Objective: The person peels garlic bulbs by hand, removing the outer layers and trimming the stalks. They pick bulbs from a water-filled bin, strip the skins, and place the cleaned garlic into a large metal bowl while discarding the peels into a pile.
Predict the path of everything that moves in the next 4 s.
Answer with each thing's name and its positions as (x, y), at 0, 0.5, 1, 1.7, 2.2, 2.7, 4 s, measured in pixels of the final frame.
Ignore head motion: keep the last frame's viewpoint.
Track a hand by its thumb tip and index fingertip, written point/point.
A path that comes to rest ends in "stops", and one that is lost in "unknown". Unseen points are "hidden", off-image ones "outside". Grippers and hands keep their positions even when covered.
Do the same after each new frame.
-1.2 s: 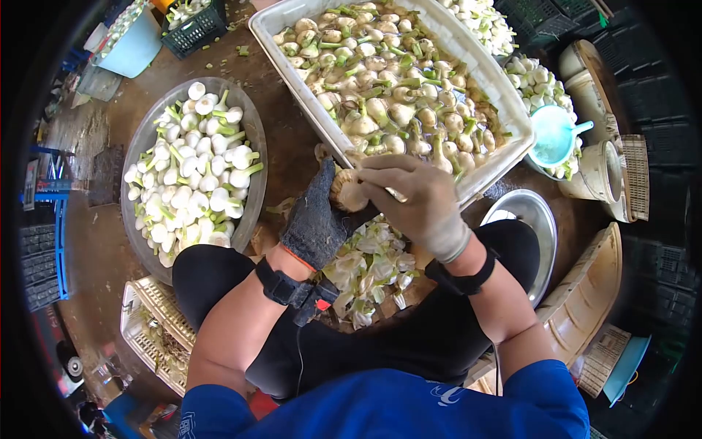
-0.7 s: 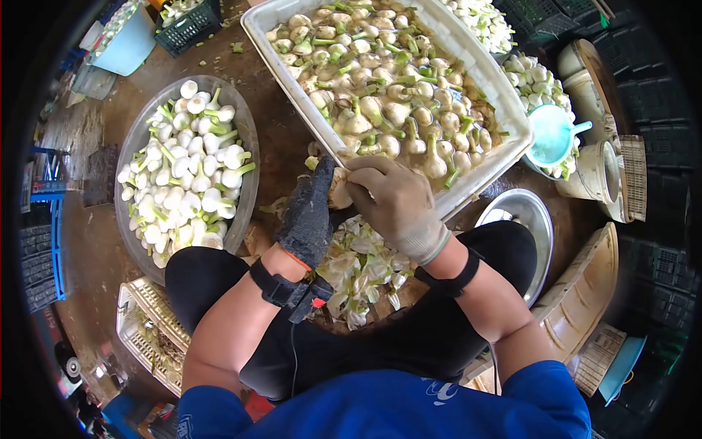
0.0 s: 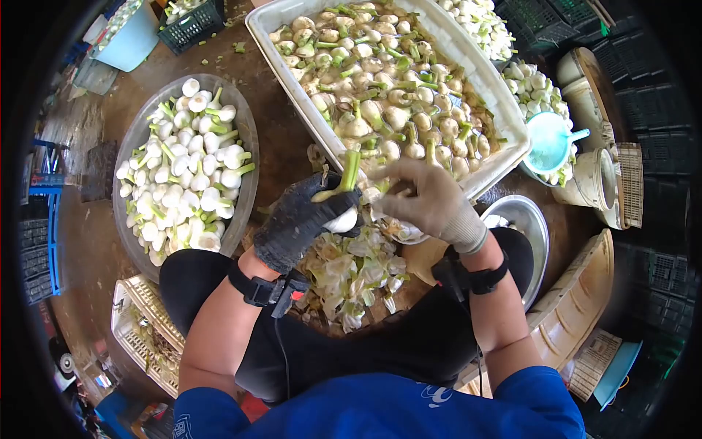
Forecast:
garlic bulb with green stalk: (341, 213) (341, 196) (344, 203) (328, 186) hidden hidden hidden
garlic bulb with green stalk: hidden hidden hidden hidden hidden (405, 169) (321, 185)
left hand: (350, 203)/(356, 185) (328, 164)/(349, 165) (332, 177)/(348, 182) (351, 200)/(338, 151) (211, 225)/(205, 218) (206, 211)/(209, 211) (306, 151)/(327, 162)
right hand: (383, 206)/(380, 193) (390, 158)/(378, 162) (362, 176)/(364, 150) (372, 180)/(363, 156) (400, 214)/(396, 205) (398, 185)/(407, 153) (335, 185)/(338, 182)

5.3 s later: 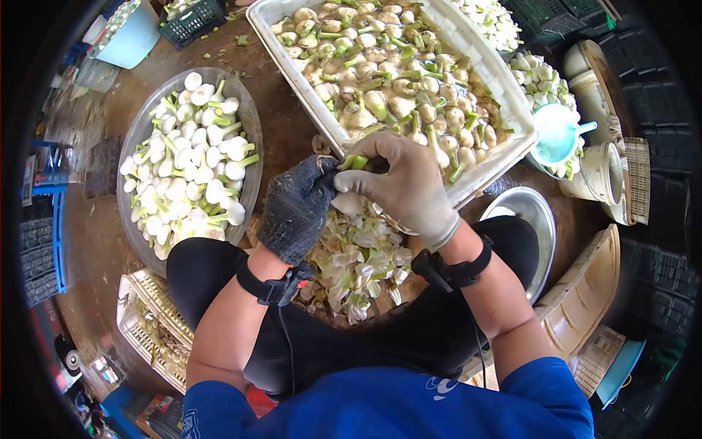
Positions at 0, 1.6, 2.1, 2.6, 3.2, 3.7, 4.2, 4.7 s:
garlic bulb with green stalk: (349, 198) (85, 266) (271, 427) hidden hidden hidden hidden hidden
garlic bulb with green stalk: hidden hidden hidden (392, 159) (319, 184) (331, 201) (328, 208) (354, 220)
left hand: (337, 177)/(340, 169) (77, 247)/(91, 241) (271, 428)/(265, 421) (144, 349)/(133, 324) (311, 168)/(315, 157) (311, 175)/(335, 171) (318, 186)/(331, 186) (315, 182)/(322, 180)
right hand: (348, 178)/(355, 164) (407, 164)/(408, 159) (408, 193)/(411, 181) (422, 180)/(405, 146) (338, 178)/(334, 169) (369, 145)/(370, 143) (363, 174)/(367, 171) (352, 189)/(350, 166)

